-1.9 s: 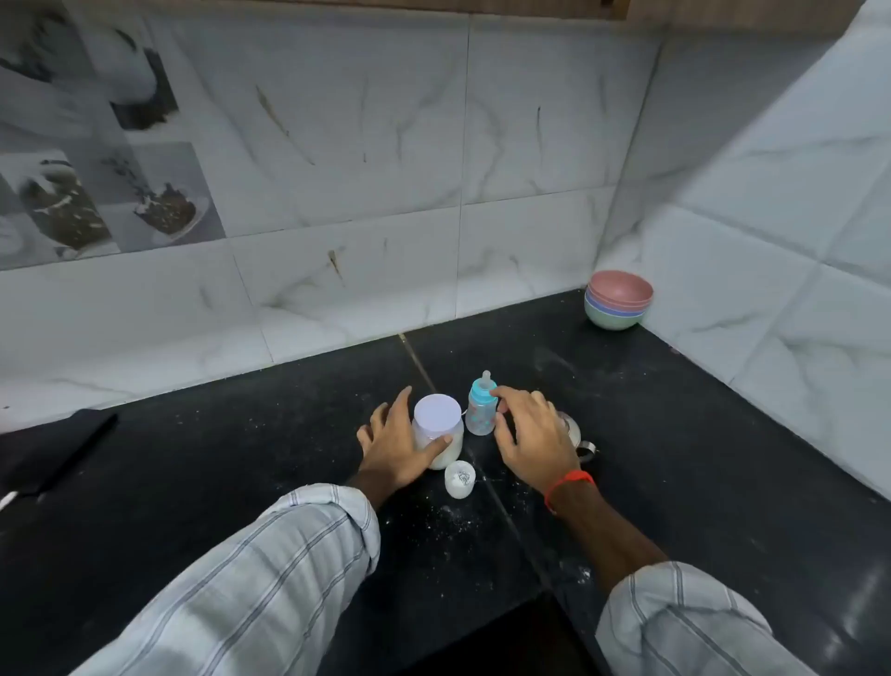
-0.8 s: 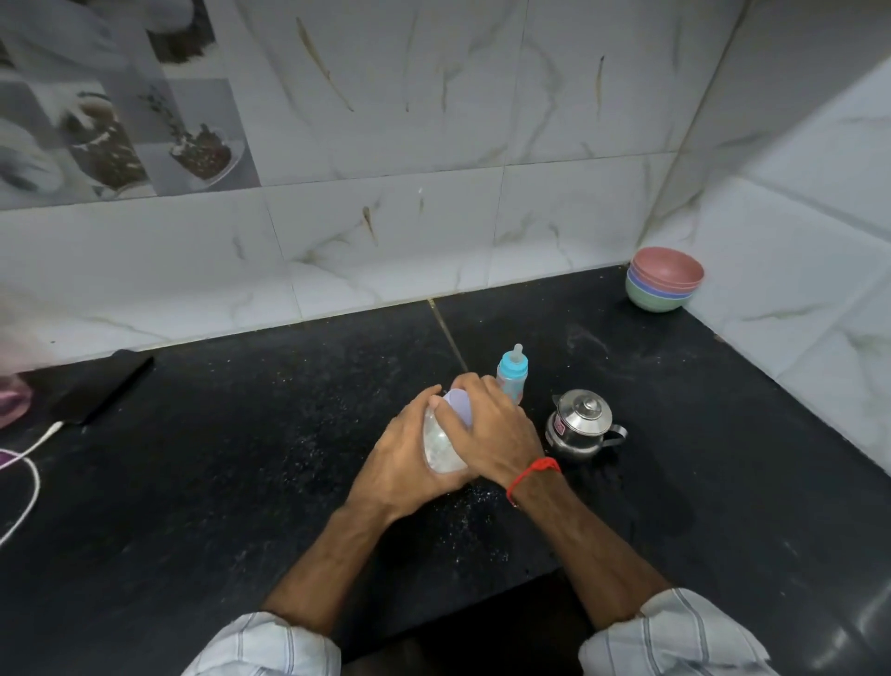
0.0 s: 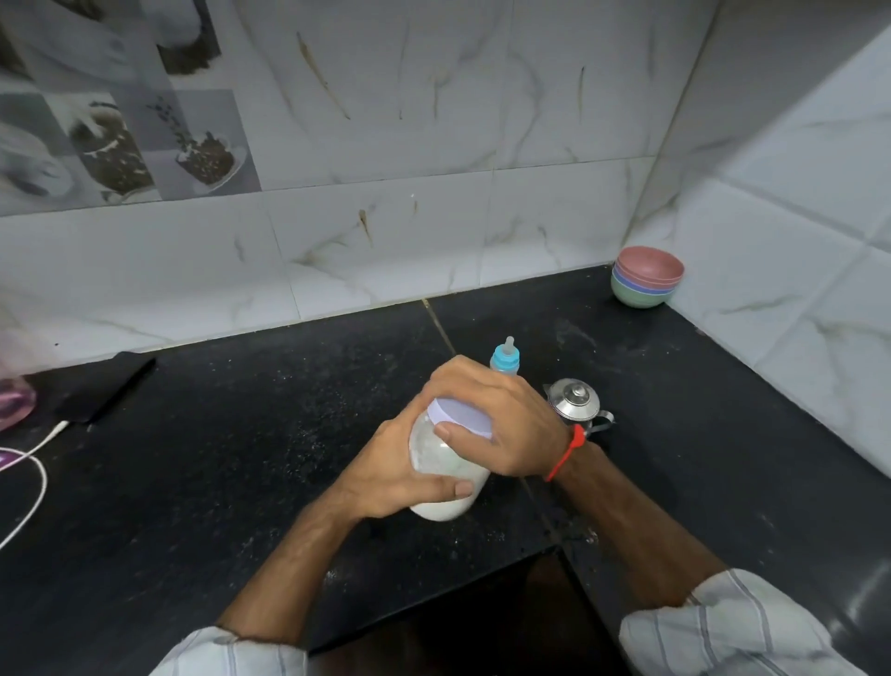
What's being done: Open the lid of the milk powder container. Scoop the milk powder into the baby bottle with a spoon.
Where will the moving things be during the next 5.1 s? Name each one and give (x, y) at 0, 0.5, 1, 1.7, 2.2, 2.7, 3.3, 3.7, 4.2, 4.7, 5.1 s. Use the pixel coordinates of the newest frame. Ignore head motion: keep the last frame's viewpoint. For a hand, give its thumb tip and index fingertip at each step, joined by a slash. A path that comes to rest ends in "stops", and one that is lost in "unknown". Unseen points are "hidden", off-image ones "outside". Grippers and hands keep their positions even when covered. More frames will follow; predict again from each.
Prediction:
clear milk powder jar: (447, 468) (438, 437) (419, 445) (393, 452) (436, 468) (430, 464) (439, 462) (442, 458) (443, 459) (415, 456) (404, 451)
lavender jar lid: (461, 417) (458, 412) (478, 411) (444, 518) stops
small mint green scoop: hidden hidden (447, 434) (413, 437) (461, 458) (448, 452) (466, 450) (467, 440) (469, 438) (500, 400) (487, 427)
left hand: (470, 486)/(459, 398) (466, 489)/(425, 351) (446, 501)/(409, 365) (431, 506)/(384, 387) (457, 521)/(431, 399) (452, 516)/(417, 396) (463, 511)/(426, 394) (467, 509)/(425, 390) (470, 511)/(422, 391) (447, 501)/(390, 393) (438, 497)/(377, 388)
right hand: (436, 415)/(423, 390) (454, 453)/(415, 370) (462, 444)/(462, 384) (465, 450)/(471, 440) (452, 457)/(451, 445) (454, 450)/(459, 456) (466, 448)/(470, 452) (479, 432)/(483, 445) (498, 431)/(487, 446) (515, 405)/(509, 410) (494, 431)/(496, 436)

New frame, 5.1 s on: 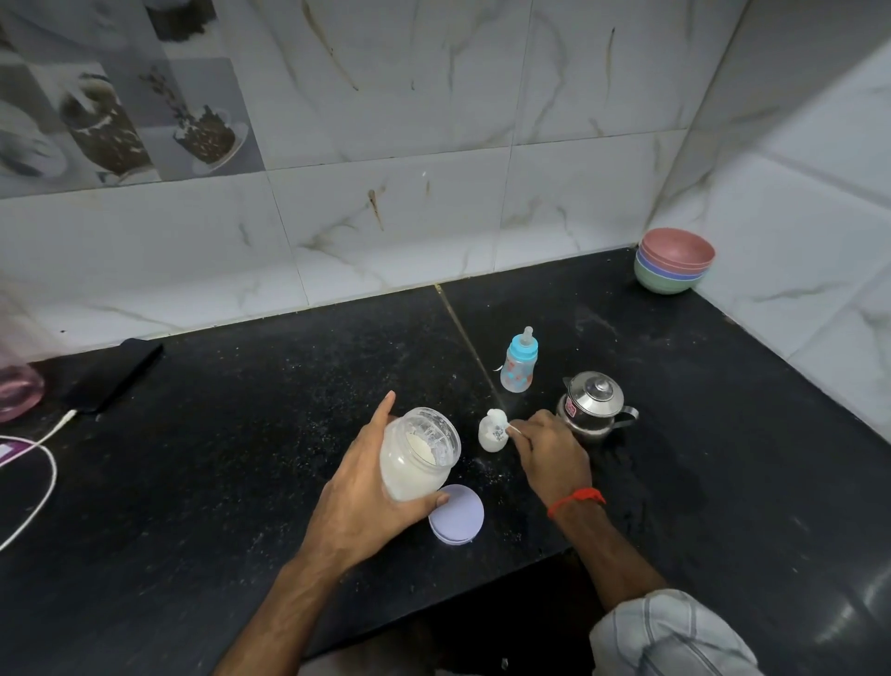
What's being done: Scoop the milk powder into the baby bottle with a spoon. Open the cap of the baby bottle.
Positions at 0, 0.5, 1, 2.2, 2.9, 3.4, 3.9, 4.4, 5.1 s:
clear milk powder jar: (418, 454) (424, 451) (429, 451) (433, 461) (446, 475) (433, 483) (371, 430) (402, 402) (402, 405)
small mint green scoop: (504, 422) (503, 427) (507, 423) (510, 425) (470, 467) (449, 476) (381, 413) (410, 389) (412, 389)
left hand: (455, 504)/(389, 386) (458, 500)/(397, 386) (462, 502)/(405, 384) (464, 514)/(413, 390) (478, 531)/(428, 405) (467, 540)/(413, 415) (412, 455)/(354, 408) (432, 433)/(382, 383) (468, 450)/(442, 391)
right hand: (511, 428)/(512, 432) (515, 442)/(517, 439) (518, 442)/(517, 430) (521, 442)/(518, 430) (495, 454)/(498, 460) (491, 447)/(501, 453) (475, 496)/(477, 493) (509, 459)/(507, 462) (513, 357)/(528, 318)

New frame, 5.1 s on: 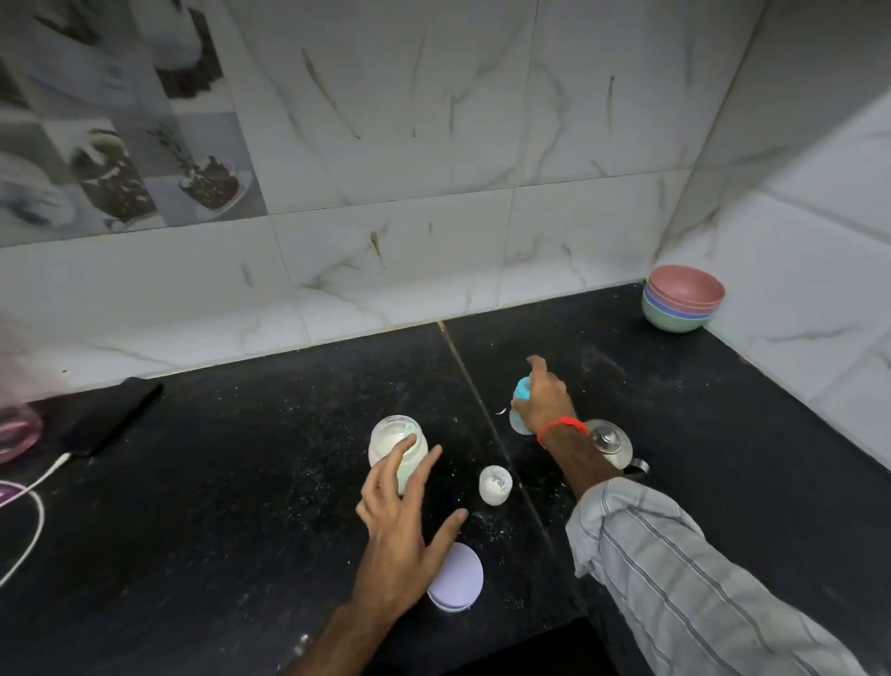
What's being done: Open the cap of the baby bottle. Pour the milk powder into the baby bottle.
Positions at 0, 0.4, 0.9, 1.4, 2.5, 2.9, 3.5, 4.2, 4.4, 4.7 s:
printed clear baby bottle: (521, 417) (486, 488) (516, 565) (510, 560) (451, 536) (453, 535) (440, 525) (471, 524) (475, 523) (482, 525)
blue bottle cap with nipple: (525, 389) (504, 445) (541, 531) (543, 526) (533, 524) (533, 534) (532, 556) stops
left hand: (464, 512)/(437, 447) (527, 501)/(491, 456) (538, 597)/(538, 545) (535, 600)/(530, 518) (483, 566)/(454, 519) (487, 565)/(458, 519) (466, 553)/(438, 521) (500, 552)/(471, 508) (503, 551)/(474, 503) (510, 553)/(481, 502)
right hand: (516, 403)/(531, 362) (476, 468)/(490, 429) (526, 554)/(518, 467) (498, 543)/(520, 469) (509, 542)/(543, 481) (485, 503)/(513, 454) (498, 486)/(488, 438) (506, 498)/(474, 455) (507, 501)/(475, 466) (521, 503)/(485, 472)

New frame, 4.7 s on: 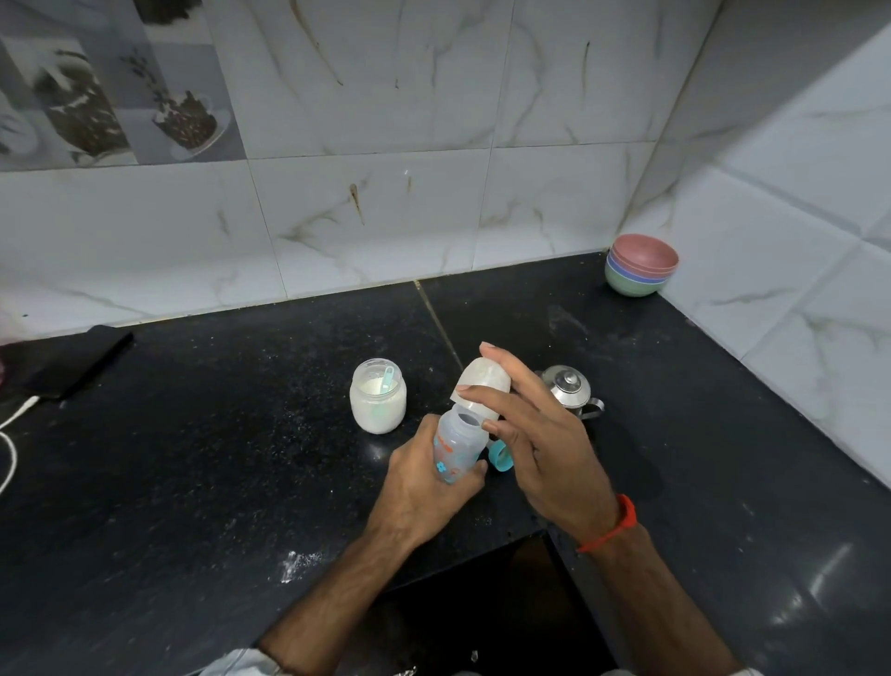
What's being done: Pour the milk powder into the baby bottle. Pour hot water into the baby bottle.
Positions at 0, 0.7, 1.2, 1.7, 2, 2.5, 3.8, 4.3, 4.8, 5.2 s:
small translucent cup: (482, 386) (493, 389) (491, 387) (497, 382) (493, 388) (497, 387) (457, 408) stops
printed clear baby bottle: (458, 445) (470, 445) (475, 446) (478, 445) (477, 447) (477, 448) (395, 457) (423, 457) (468, 452) (491, 474)
small steel kettle: (567, 390) (567, 390) (567, 390) (567, 390) (567, 390) (567, 390) (567, 390) (567, 390) (595, 400) (653, 387)
left hand: (483, 464)/(458, 422) (496, 466)/(467, 421) (500, 466)/(473, 417) (503, 464)/(477, 416) (504, 466)/(476, 418) (502, 468)/(476, 419) (429, 476)/(404, 448) (463, 476)/(419, 431) (509, 469)/(465, 422) (527, 491)/(491, 450)
right hand: (496, 412)/(466, 384) (506, 413)/(482, 386) (506, 413)/(484, 380) (509, 417)/(494, 386) (505, 420)/(493, 389) (502, 422)/(491, 390) (446, 434)/(465, 394) (593, 383)/(609, 384) (595, 404)/(603, 420) (642, 383)/(647, 391)

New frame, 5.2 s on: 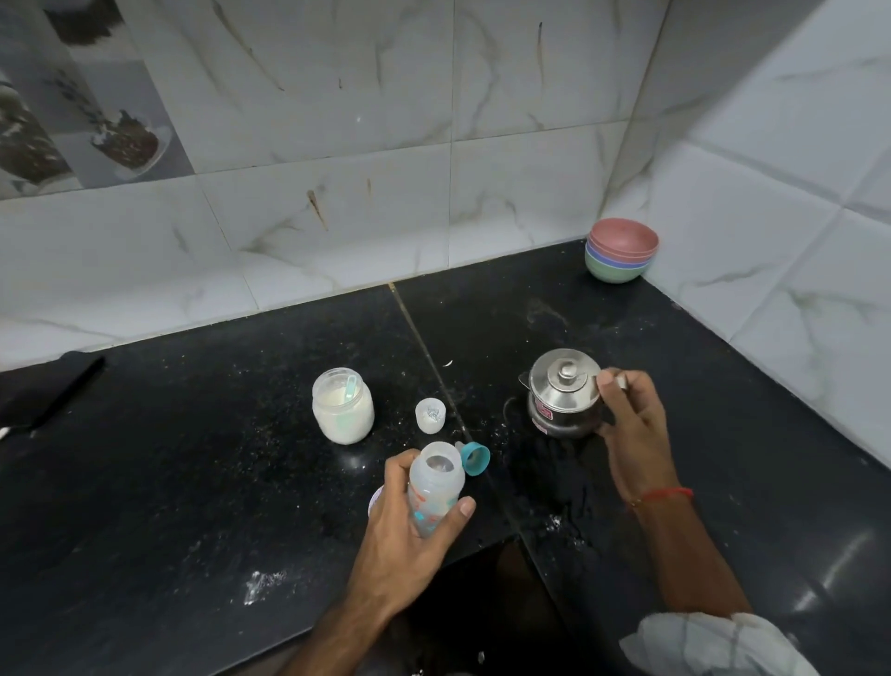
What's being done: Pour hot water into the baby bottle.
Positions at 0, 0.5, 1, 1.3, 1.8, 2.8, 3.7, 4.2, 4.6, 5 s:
printed clear baby bottle: (434, 486) (467, 496) (464, 507) (454, 507) (453, 505) (471, 509) (484, 507) (485, 508) (472, 499) (423, 487)
small steel kettle: (565, 392) (542, 478) (467, 504) (419, 508) (423, 482) (471, 463) (523, 457) (533, 459) (554, 445) (571, 428)
left hand: (471, 503)/(435, 460) (498, 518)/(469, 471) (496, 535)/(466, 478) (486, 533)/(455, 479) (485, 532)/(457, 476) (503, 536)/(477, 477) (516, 535)/(490, 477) (516, 534)/(488, 480) (502, 521)/(476, 468) (452, 512)/(430, 459)
right hand: (600, 378)/(603, 387) (583, 399)/(584, 404) (527, 422)/(536, 416) (505, 423)/(514, 418) (493, 418)/(507, 418) (501, 418)/(513, 410) (531, 421)/(540, 417) (543, 418)/(552, 420) (596, 414)/(601, 423) (601, 422)/(609, 434)

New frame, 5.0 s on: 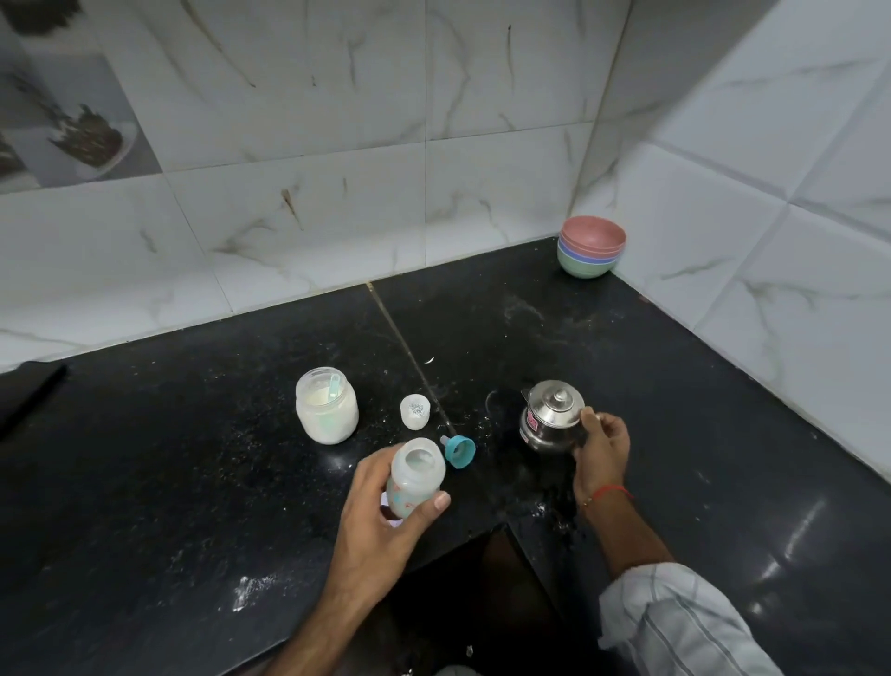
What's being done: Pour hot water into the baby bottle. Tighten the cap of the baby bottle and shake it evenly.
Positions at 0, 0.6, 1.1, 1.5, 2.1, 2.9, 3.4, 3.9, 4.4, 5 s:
printed clear baby bottle: (415, 478) (395, 483) (393, 490) (400, 499) (414, 506) (420, 502) (417, 496) (415, 496) (432, 507) (438, 508)
blue bottle cap with nipple: (458, 450) (458, 450) (464, 440) (420, 456) (439, 469) (441, 466) (434, 457) (437, 461) (463, 468) (478, 469)
left hand: (444, 500)/(421, 451) (425, 503)/(397, 455) (428, 512)/(397, 462) (436, 517)/(409, 463) (450, 526)/(432, 468) (456, 521)/(435, 466) (452, 511)/(431, 459) (452, 511)/(428, 458) (469, 526)/(455, 471) (472, 539)/(468, 495)
right hand: (581, 410)/(588, 421) (482, 437)/(497, 412) (454, 457)/(467, 435) (419, 481)/(418, 435) (432, 486)/(435, 443) (443, 487)/(443, 440) (445, 481)/(456, 426) (448, 491)/(461, 427) (443, 489)/(445, 439) (433, 463)/(439, 445)

